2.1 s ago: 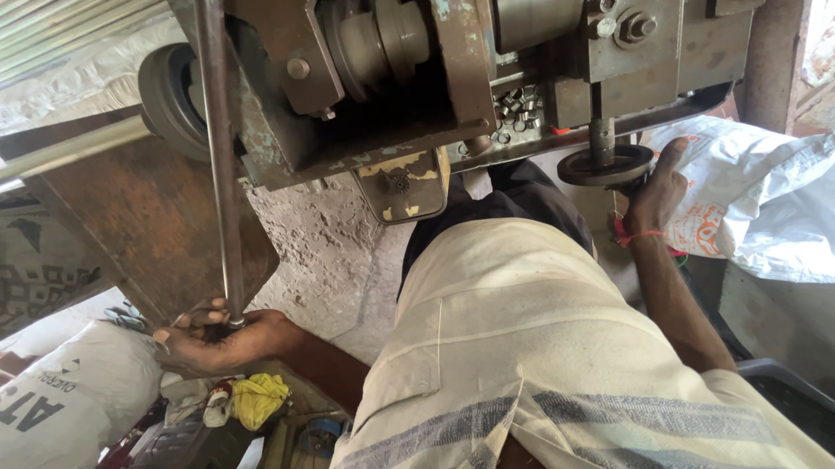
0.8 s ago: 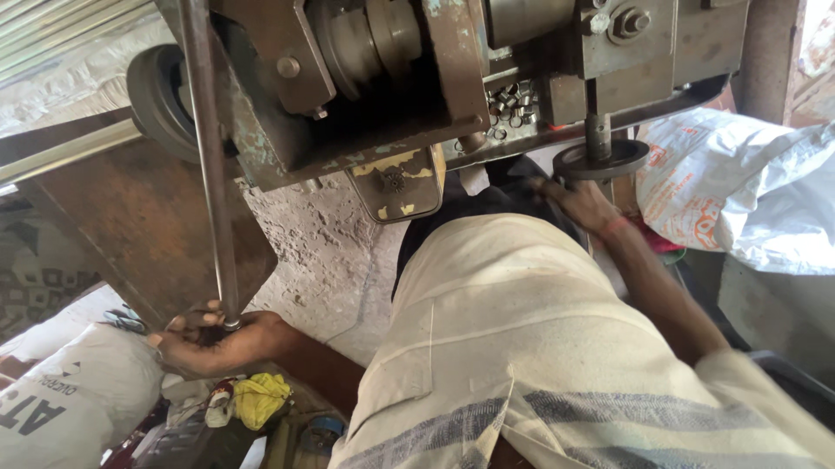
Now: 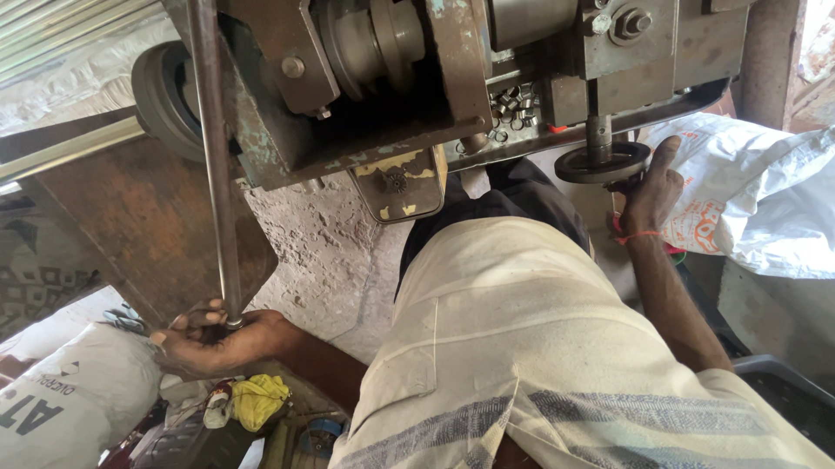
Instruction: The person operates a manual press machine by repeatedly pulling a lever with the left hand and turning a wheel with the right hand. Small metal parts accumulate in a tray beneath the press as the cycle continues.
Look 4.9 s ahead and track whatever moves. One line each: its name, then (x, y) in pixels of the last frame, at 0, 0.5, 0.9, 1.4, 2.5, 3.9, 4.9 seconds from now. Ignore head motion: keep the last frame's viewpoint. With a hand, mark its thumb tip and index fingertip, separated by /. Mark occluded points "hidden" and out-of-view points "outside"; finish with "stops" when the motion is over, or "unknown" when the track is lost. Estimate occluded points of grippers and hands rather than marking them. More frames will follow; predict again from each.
long steel lever: (215, 156) (216, 158) (211, 156) (212, 153) (216, 154) (222, 169) (259, 178)
black handwheel: (603, 163) (601, 161) (595, 162) (597, 163) (603, 158) (583, 158) (575, 155)
left hand: (179, 335)/(158, 322) (174, 343)/(161, 319) (172, 333)/(154, 319) (152, 342)/(172, 321) (163, 339)/(186, 318) (211, 309)/(211, 293) (297, 270)/(273, 252)
right hand: (674, 143)/(624, 164) (569, 168)/(571, 174) (576, 208)/(577, 209) (569, 188)/(571, 190) (677, 132)/(627, 151) (563, 182)/(568, 170) outside

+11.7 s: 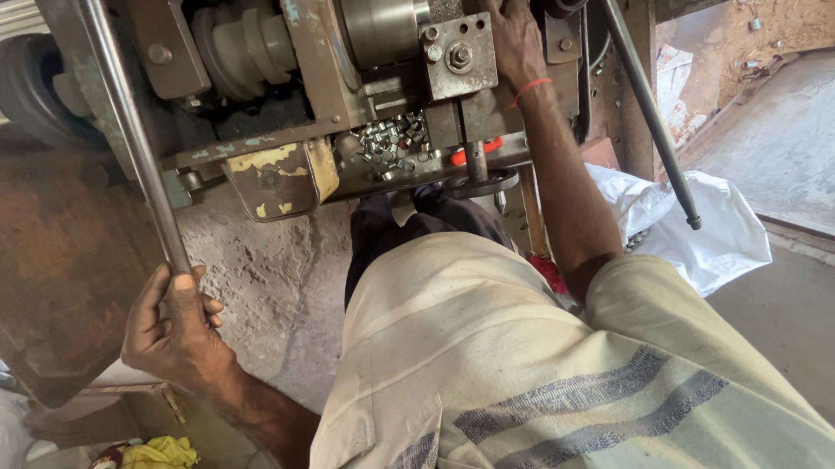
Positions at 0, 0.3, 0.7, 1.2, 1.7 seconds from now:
long steel lever: (134, 130) (135, 134) (133, 138) (148, 164) (159, 187)
dark metal lever with knob end: (645, 98) (645, 98) (645, 98) (667, 101) (645, 14)
left hand: (180, 274)/(167, 266) (179, 273)/(166, 265) (175, 274)/(164, 266) (199, 263)/(191, 258) (194, 268)/(168, 256)
right hand: (493, 6)/outside (493, 3)/outside (567, 21)/(560, 26) (597, 4)/(623, 22) (615, 58)/(642, 38)

